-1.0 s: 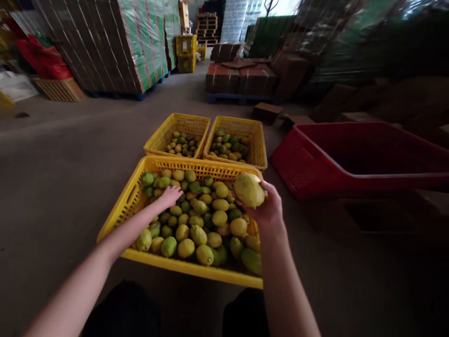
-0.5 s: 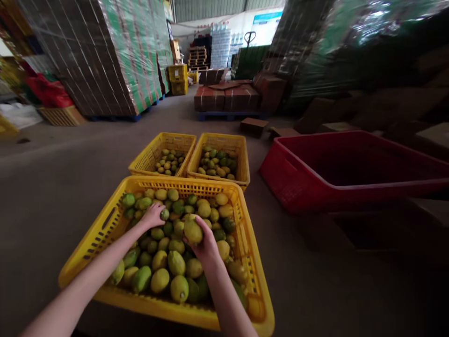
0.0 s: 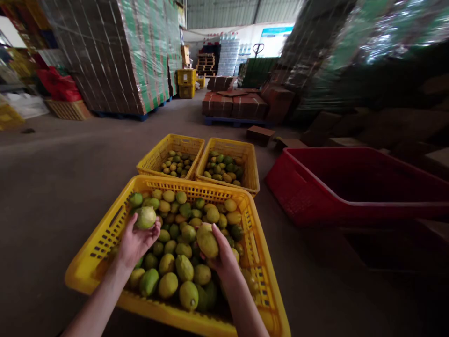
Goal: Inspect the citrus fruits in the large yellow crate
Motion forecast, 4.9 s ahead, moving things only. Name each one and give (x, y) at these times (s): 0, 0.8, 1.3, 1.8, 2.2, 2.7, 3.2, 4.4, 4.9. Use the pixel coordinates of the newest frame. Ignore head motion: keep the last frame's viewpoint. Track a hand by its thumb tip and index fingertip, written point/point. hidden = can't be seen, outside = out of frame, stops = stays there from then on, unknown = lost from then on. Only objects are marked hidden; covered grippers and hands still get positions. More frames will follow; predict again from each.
large yellow lemon: (207, 242) (175, 230) (173, 235) (171, 229) (170, 235) (172, 232) (168, 235) (183, 232) (183, 237)
green lemon with pale patch: (145, 218) (154, 236) (159, 232) (156, 230) (153, 229) (151, 235) (146, 238) (160, 227) (154, 232)
left hand: (140, 214)/(153, 210) (146, 216)/(157, 223) (154, 218)/(158, 219) unknown
right hand: (212, 223)/(203, 225) (169, 237)/(176, 216) (171, 225)/(177, 229) (173, 223)/(176, 224) (170, 225)/(172, 227) (172, 226)/(174, 219) (165, 229)/(169, 223) (193, 217)/(187, 217) (191, 216)/(184, 220)

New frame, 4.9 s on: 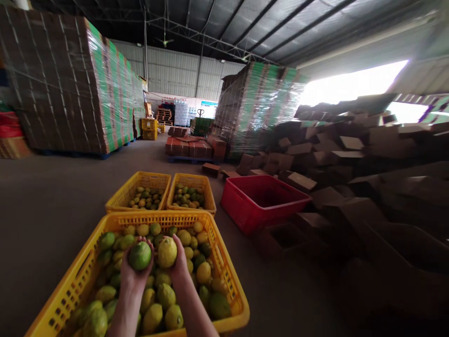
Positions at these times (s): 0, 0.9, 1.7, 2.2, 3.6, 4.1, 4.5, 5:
large yellow lemon: (167, 252) (173, 245) (171, 250) (169, 254) hidden hidden hidden hidden
green lemon with pale patch: (140, 256) (148, 250) (141, 255) (150, 267) hidden hidden hidden hidden
large deep green lemon: (107, 241) (107, 241) (107, 241) (107, 241) (107, 241) (107, 241) (107, 241) (124, 241)
left hand: (137, 248)/(137, 236) (142, 249)/(145, 236) (135, 248)/(140, 238) (148, 241)/(152, 237) unknown
right hand: (171, 232)/(166, 237) (177, 235)/(175, 235) (176, 234)/(170, 237) (174, 241)/(171, 245) (140, 211)/(132, 208) unknown

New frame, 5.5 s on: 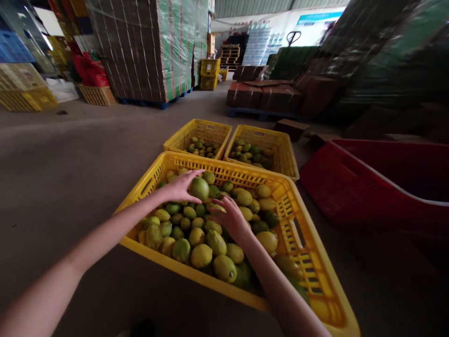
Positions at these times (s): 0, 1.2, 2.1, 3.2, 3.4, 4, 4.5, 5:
large deep green lemon: (199, 188) (217, 197) (227, 191) (224, 191) (223, 189) (218, 189) stops
pale yellow lemon: (217, 210) (203, 187) (205, 183) stops
left hand: (197, 197)/(200, 169) (202, 177)/(208, 185) (211, 194)/(208, 173) (207, 188)/(204, 175) (205, 185)/(205, 176) (202, 175)/(205, 179) (203, 176)/(205, 177) (198, 177)/(202, 179)
right hand: (218, 200)/(219, 198) (207, 198)/(218, 191) (221, 194)/(230, 180) (215, 196)/(233, 187) (217, 194)/(231, 188) (224, 189)/(222, 189) (225, 190)/(226, 190) (226, 189)/(228, 187)

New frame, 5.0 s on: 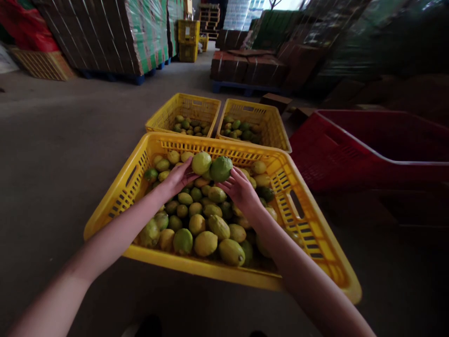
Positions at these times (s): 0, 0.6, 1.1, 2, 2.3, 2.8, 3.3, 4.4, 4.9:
large deep green lemon: (221, 168) (222, 169) (220, 171) (220, 168) (218, 173) (217, 182) (212, 189) (208, 191) (212, 187)
pale yellow lemon: (201, 163) (202, 161) (201, 164) (200, 162) (199, 165) (199, 173) (195, 177) (192, 179) (191, 178)
left hand: (193, 159)/(198, 161) (194, 157)/(197, 156) (193, 160)/(198, 162) (191, 162)/(195, 162) (193, 159)/(199, 159) (200, 161)/(209, 163) (189, 156)/(202, 160) (190, 167)/(197, 167) (192, 166)/(201, 164)
right hand: (229, 169)/(228, 167) (229, 169)/(227, 169) (228, 169)/(226, 169) (227, 171)/(227, 170) (224, 170)/(222, 171) (213, 180)/(214, 179) (205, 190)/(205, 185) (196, 195)/(200, 186) (200, 191)/(207, 182)

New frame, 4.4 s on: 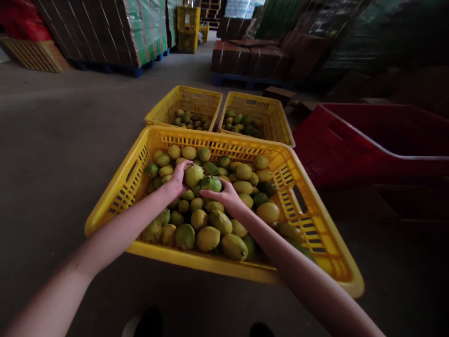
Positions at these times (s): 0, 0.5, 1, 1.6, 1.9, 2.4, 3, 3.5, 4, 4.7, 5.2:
large deep green lemon: (210, 186) (215, 183) (217, 181) (217, 179) (221, 178) (230, 187) stops
pale yellow lemon: (194, 175) (193, 174) (195, 174) (193, 174) (190, 169) (192, 177) (187, 169) (190, 172) stops
left hand: (192, 163)/(200, 162) (194, 161)/(203, 160) (199, 161)/(203, 166) (192, 158)/(201, 164) (185, 158)/(196, 156) (194, 158)/(206, 161) (184, 157)/(191, 152) (187, 160)/(196, 156) stops
right hand: (198, 191)/(202, 181) (203, 187)/(209, 177) (204, 185)/(212, 176) (205, 187)/(220, 171) (226, 166)/(219, 171) (233, 168)/(222, 173) (235, 169)/(225, 166) (233, 170)/(223, 170) stops

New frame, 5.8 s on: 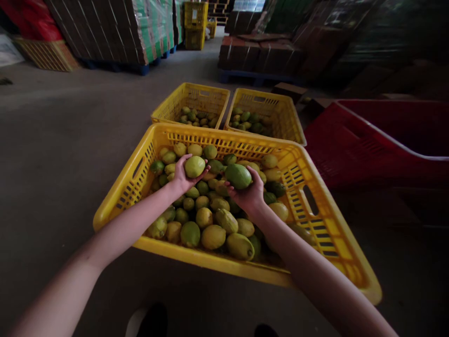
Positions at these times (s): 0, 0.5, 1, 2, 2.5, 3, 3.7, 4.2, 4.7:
large deep green lemon: (238, 176) (242, 179) (249, 174) (234, 188) (306, 74) hidden hidden hidden hidden
pale yellow lemon: (194, 167) (194, 168) (195, 167) (178, 180) (176, 179) (172, 177) (185, 164) (156, 159) (158, 156)
left hand: (192, 156)/(201, 154) (191, 156)/(202, 151) (192, 160)/(202, 159) (186, 192)/(185, 179) (182, 185)/(181, 178) (180, 180)/(178, 178) (178, 158)/(189, 160) (145, 156)/(159, 152) (149, 151)/(163, 149)
right hand: (244, 166)/(232, 166) (247, 166)/(237, 163) (257, 165)/(248, 160) (234, 173)/(234, 176) (297, 99)/(291, 109) unknown

